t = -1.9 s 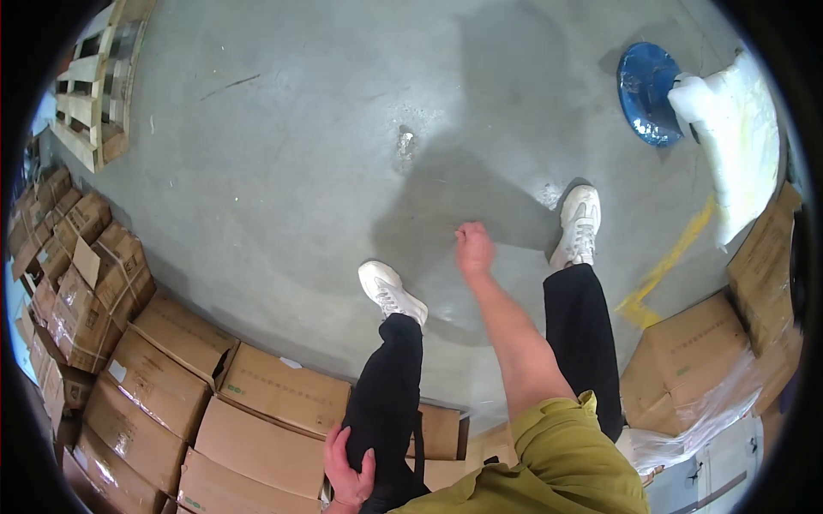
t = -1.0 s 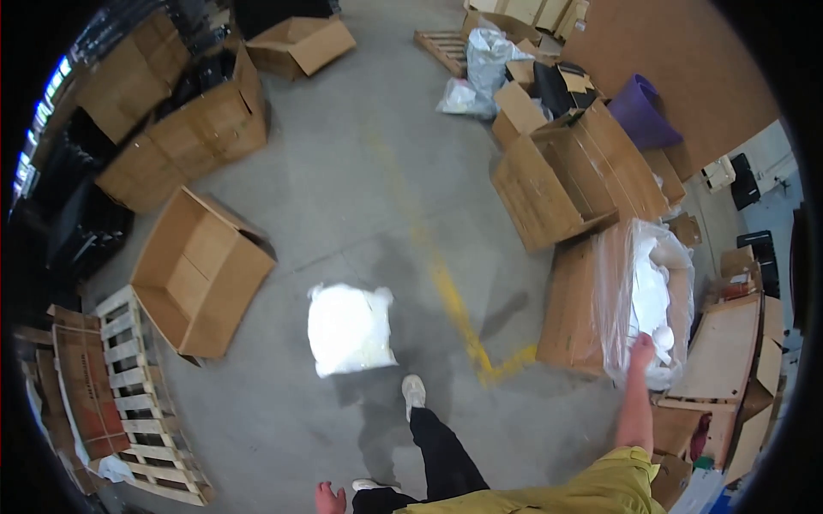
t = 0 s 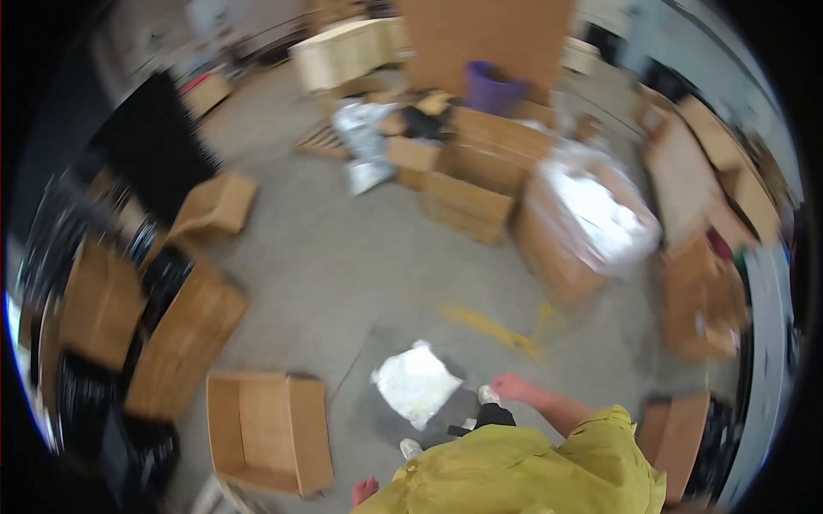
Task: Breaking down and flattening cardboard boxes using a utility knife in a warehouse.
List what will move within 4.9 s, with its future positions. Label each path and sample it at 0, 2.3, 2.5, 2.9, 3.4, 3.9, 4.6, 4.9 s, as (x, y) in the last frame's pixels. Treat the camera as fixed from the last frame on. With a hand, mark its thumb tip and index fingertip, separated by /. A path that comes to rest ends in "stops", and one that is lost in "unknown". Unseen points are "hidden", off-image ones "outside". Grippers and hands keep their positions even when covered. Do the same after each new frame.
black smartphone: hidden (725, 285) (725, 285) (725, 285) (719, 288) (723, 252) hidden hidden
left hand: (373, 473)/(379, 482) (770, 209)/(770, 213) (746, 220)/(747, 220) (717, 260)/(716, 262) (716, 282)/(711, 283) (721, 246)/(716, 247) (723, 272)/(721, 274) (726, 283)/(723, 289)
right hand: (493, 390)/(494, 391) (718, 293)/(716, 295) (722, 279)/(720, 280) (720, 281)/(720, 289) (716, 291)/(714, 296) (720, 269)/(718, 271) (731, 281)/(729, 282) (729, 292)/(727, 294)

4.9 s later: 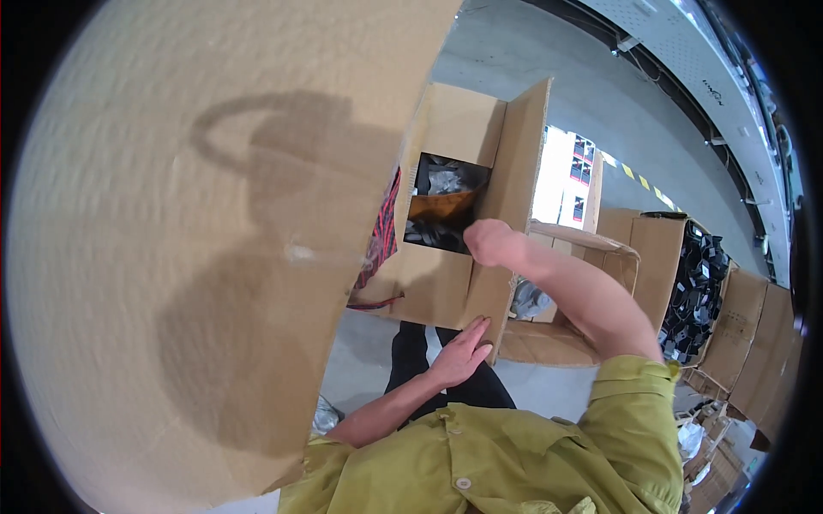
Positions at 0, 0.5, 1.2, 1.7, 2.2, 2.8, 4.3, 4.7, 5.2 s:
black utility knife: hidden hidden hidden hidden hidden hidden (560, 486) outside outside
left hand: (489, 349)/(485, 322) (479, 375)/(483, 349) (408, 365)/(398, 349) (410, 354)/(400, 340) (388, 417)/(378, 407) (400, 381)/(393, 370) (671, 421)/(680, 416) (541, 509)/(536, 510) (581, 478)/(582, 475)
right hand: (480, 253)/(480, 251) (460, 218)/(458, 215) (420, 233)/(423, 231) (430, 243)/(431, 239) (423, 221)/(423, 222) (421, 215)/(421, 217) (559, 488)/(552, 485) outside outside

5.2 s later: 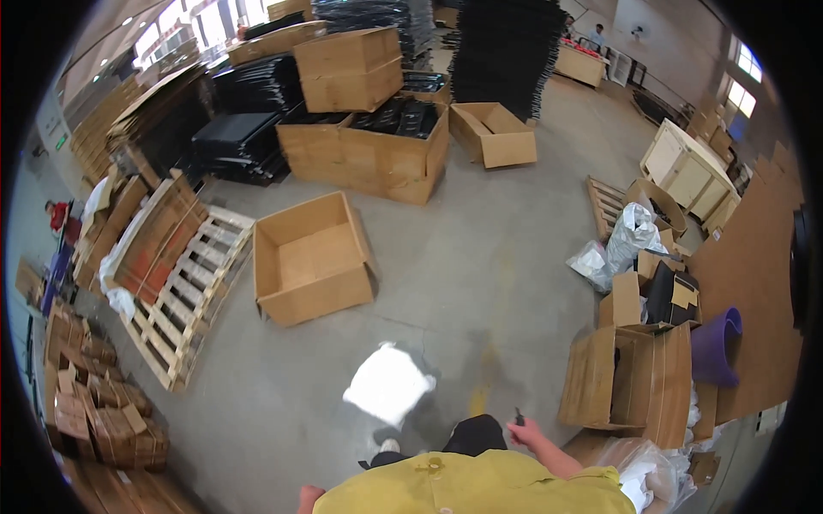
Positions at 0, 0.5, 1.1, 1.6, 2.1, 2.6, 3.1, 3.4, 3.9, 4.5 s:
black utility knife: (519, 419) (568, 264) (584, 213) (572, 182) (562, 160) (533, 117) (489, 64) (464, 71) (432, 101) (389, 98)
large empty cardboard box with taped bottom: (492, 134) (492, 134) (492, 134) (496, 132) (515, 103) (517, 70) (439, 77) (429, 92) (411, 106) (413, 101)
left hand: (322, 485)/(319, 482) (461, 312)/(454, 313) (488, 159)/(482, 156) (504, 152)/(501, 146) (533, 105)/(530, 106) (555, 65)/(549, 66) (452, 100)/(451, 101) (420, 140)/(419, 143) (428, 139)/(429, 155) (430, 134)/(427, 142)
right hand: (511, 424)/(516, 426) (561, 270)/(564, 273) (578, 215)/(582, 216) (578, 185)/(581, 185) (554, 163)/(555, 163) (523, 105)/(524, 108) (489, 66)/(483, 64) (466, 73)/(460, 71) (435, 101)/(431, 100) (391, 96)/(390, 100)

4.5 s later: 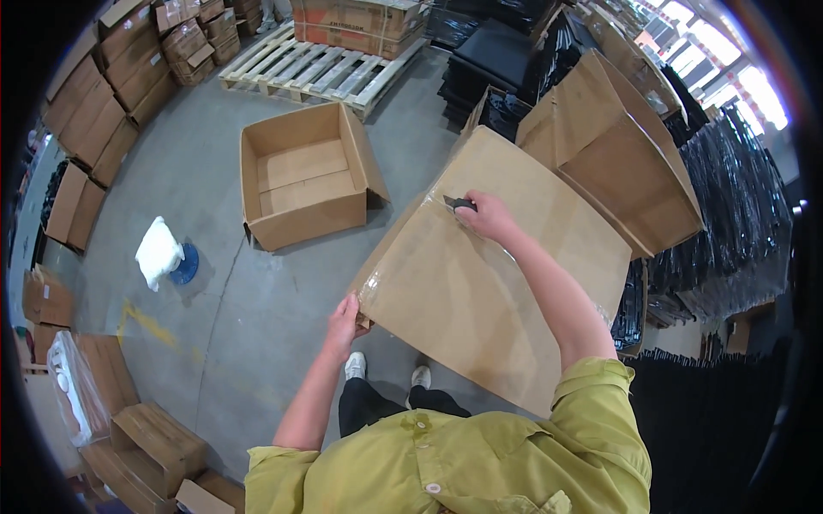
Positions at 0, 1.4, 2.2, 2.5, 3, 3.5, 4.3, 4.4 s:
black utility knife: (462, 204) (440, 196) (534, 269) (598, 321) (604, 332) (610, 318) (606, 326) (605, 326)
large empty cardboard box with taped bottom: (495, 267) (494, 258) (506, 268) (502, 278) (496, 281) (483, 274) (477, 270) (477, 270)
left hand: (353, 295)/(360, 293) (347, 293)/(357, 292) (341, 292)/(350, 294) (325, 287)/(332, 290) (316, 284)/(323, 286) (308, 280)/(321, 284) stops
right hand: (459, 203)/(467, 209) (453, 207)/(447, 200) (543, 277)/(540, 276) (602, 328)/(599, 324) (613, 340)/(607, 329) (613, 324)/(610, 317) (608, 333)/(603, 323) (609, 331)/(604, 321)

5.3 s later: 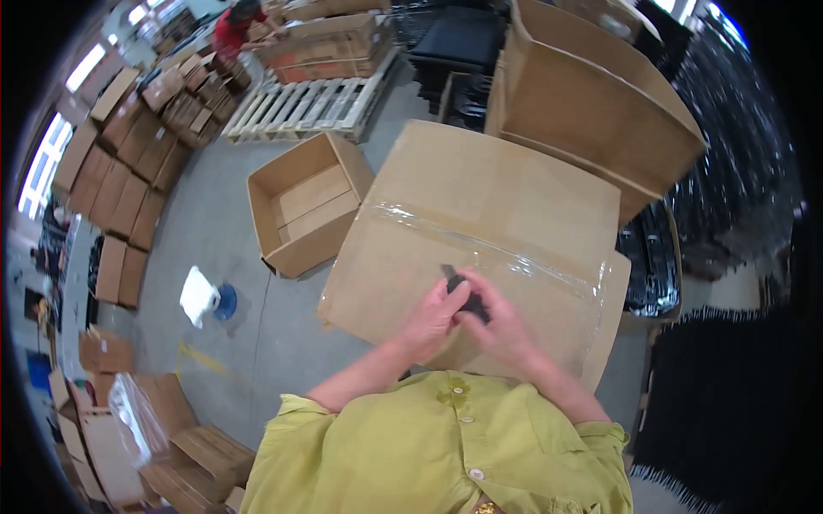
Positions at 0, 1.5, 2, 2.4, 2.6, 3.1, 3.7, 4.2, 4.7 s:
black utility knife: (464, 294) (383, 176) (372, 191) (373, 193) (375, 193) (377, 219) (349, 210) (376, 160) hidden
left hand: (459, 282)/(473, 277) (383, 175)/(384, 187) (375, 190)/(372, 205) (375, 194)/(375, 207) (378, 193)/(377, 208) (382, 222)/(372, 230) (363, 220)/(356, 222) (387, 171)/(384, 164) (447, 234)/(456, 222)
right hand: (471, 313)/(474, 270) (532, 400)/(524, 405) (542, 396)/(531, 405) (542, 397)/(531, 406) (542, 398)/(532, 405) (538, 394)/(528, 398) (502, 292)/(514, 281) (491, 287)/(509, 273) (459, 403)/(457, 400)

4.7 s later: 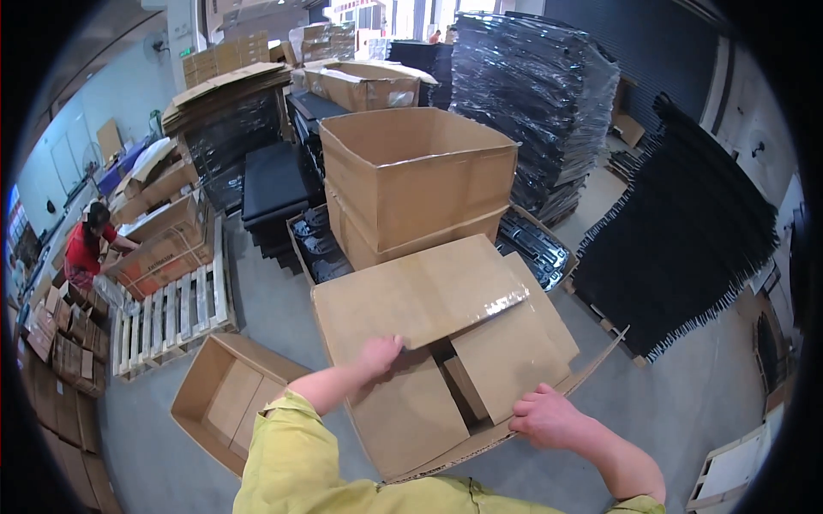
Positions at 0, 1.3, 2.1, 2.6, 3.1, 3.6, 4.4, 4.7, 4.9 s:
black utility knife: hidden outside hidden hidden (673, 475) (559, 389) (406, 494) (372, 508) outside
large empty cardboard box with taped bottom: (447, 353) (505, 485) outside outside (549, 508) outside outside outside outside
left hand: (394, 355)/(393, 342) outside outside (591, 509)/(595, 508) (665, 480)/(674, 469) (560, 394)/(566, 380) (412, 503)/(421, 505) (362, 513)/(369, 508) outside
right hand: (527, 432)/(523, 432) (519, 471)/(512, 465) outside outside outside outside outside outside outside

